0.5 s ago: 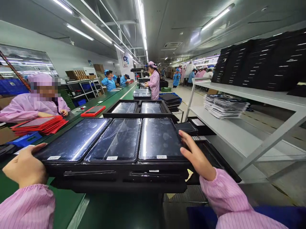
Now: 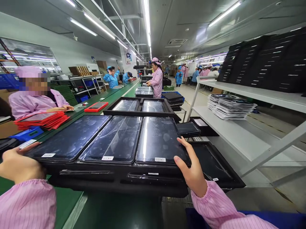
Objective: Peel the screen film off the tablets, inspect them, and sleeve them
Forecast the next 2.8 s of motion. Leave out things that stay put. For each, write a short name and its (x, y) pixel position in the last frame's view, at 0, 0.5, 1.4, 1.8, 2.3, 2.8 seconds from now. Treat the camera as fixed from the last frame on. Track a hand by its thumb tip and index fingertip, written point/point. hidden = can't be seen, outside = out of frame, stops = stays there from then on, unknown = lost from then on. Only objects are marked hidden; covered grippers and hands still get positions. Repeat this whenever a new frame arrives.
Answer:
black tray of tablets: (114, 145) (115, 154) (111, 163) (111, 163) hidden hidden
right hand: (175, 155)/(177, 140) (173, 164)/(183, 140) (164, 171)/(178, 146) outside unknown

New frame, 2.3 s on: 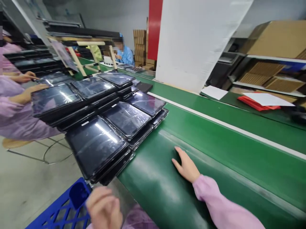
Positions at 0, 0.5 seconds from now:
left hand: (114, 192)/(110, 194) (96, 154)/(85, 149)
right hand: (172, 158)/(174, 148) (160, 99)/(161, 99)

